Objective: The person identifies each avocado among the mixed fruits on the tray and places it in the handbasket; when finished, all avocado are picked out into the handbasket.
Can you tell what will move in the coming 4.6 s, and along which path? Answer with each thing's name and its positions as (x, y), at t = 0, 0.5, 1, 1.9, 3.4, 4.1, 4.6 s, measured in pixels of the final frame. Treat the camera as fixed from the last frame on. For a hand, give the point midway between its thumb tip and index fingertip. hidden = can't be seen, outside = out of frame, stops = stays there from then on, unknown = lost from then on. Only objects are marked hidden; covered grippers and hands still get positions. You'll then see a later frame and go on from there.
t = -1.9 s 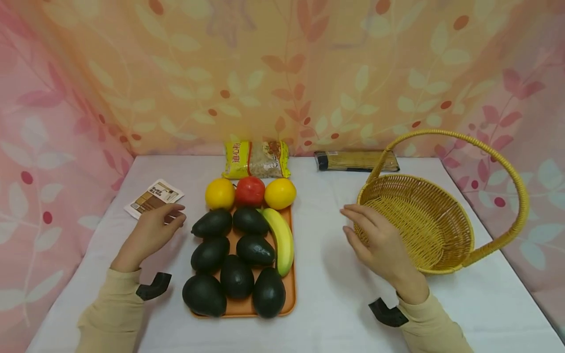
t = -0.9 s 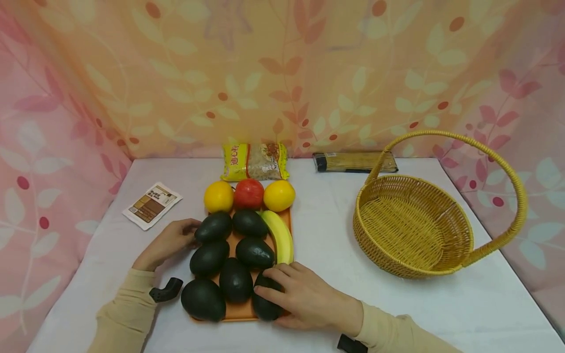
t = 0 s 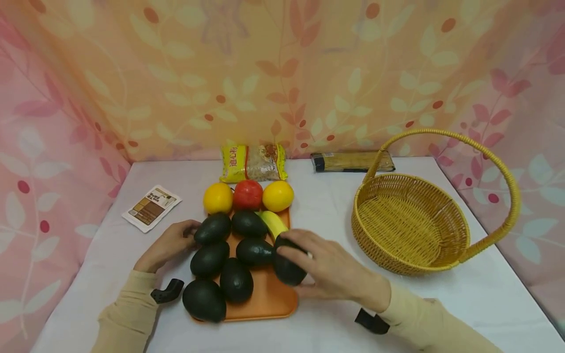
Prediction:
dark green avocado: (290, 260) (385, 183) (382, 188) (376, 198) (380, 201) stops
right hand: (285, 272) (379, 183) (380, 185) (375, 196) (278, 238) (237, 281) (248, 269)

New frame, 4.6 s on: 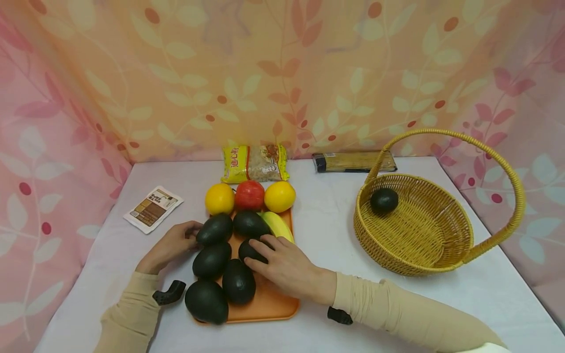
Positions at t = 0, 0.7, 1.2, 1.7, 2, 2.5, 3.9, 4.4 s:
dark green avocado: (257, 253) (263, 262) (264, 264) (302, 214) (371, 190) (412, 194) (405, 204) (407, 205)
right hand: (251, 271) (256, 274) (255, 279) (293, 223) (361, 190) (408, 196) (402, 206) (397, 196)

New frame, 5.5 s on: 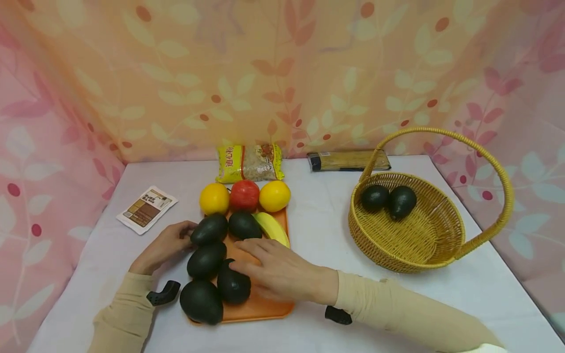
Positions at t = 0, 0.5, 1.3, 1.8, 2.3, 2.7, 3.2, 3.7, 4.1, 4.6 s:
dark green avocado: (233, 282) (232, 282) (238, 287) (237, 282) (324, 211) (401, 201) (419, 221) (415, 228) (421, 220) (422, 220)
right hand: (239, 281) (214, 307) (228, 291) (231, 290) (320, 218) (399, 202) (420, 227) (409, 231) (418, 225) (421, 226)

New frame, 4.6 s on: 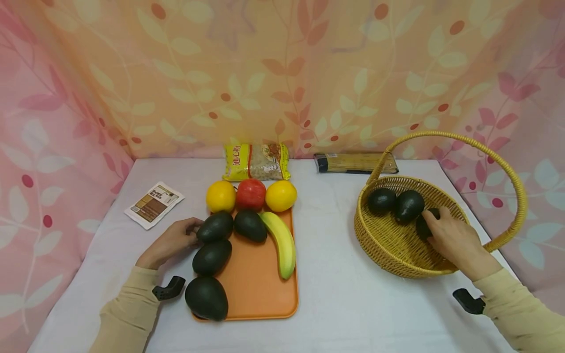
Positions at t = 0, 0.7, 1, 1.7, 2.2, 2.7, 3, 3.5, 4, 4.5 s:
dark green avocado: (207, 297) (207, 297) (207, 297) (207, 297) (205, 297) (209, 297) (219, 294) (232, 291) (313, 215) (398, 212)
right hand: (429, 231) (404, 216) (346, 219) (225, 285) (194, 317) (200, 315) (205, 315) (223, 307) (304, 226) (391, 210)

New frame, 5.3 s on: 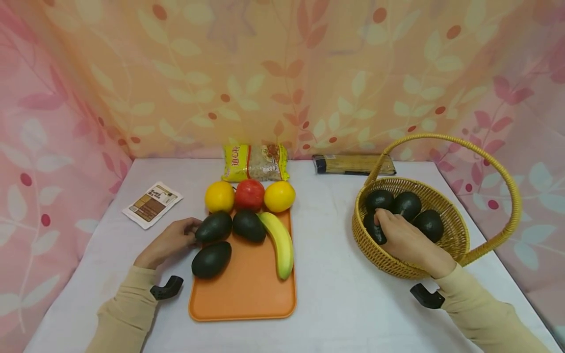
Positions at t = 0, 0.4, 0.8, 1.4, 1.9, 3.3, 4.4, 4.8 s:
dark green avocado: (249, 227) (249, 227) (249, 227) (249, 227) (249, 227) (250, 226) (257, 250) (257, 247)
right hand: (377, 236) (382, 237) (380, 235) (377, 232) (374, 219) (241, 244) (249, 261) (249, 255)

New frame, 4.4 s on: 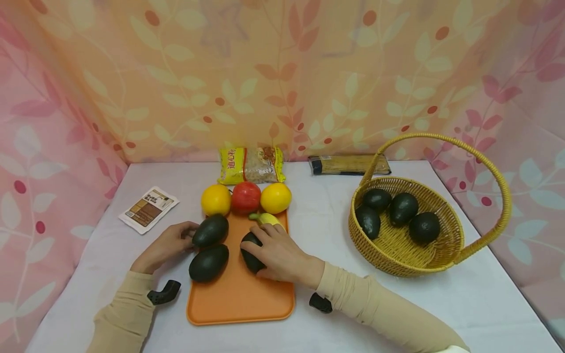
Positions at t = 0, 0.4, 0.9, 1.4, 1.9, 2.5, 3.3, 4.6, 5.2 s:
dark green avocado: (254, 252) (255, 249) (328, 211) (407, 228) (393, 237) stops
right hand: (246, 263) (246, 257) (322, 219) (403, 227) (391, 239) (387, 237) (382, 226) (222, 273) (204, 291)

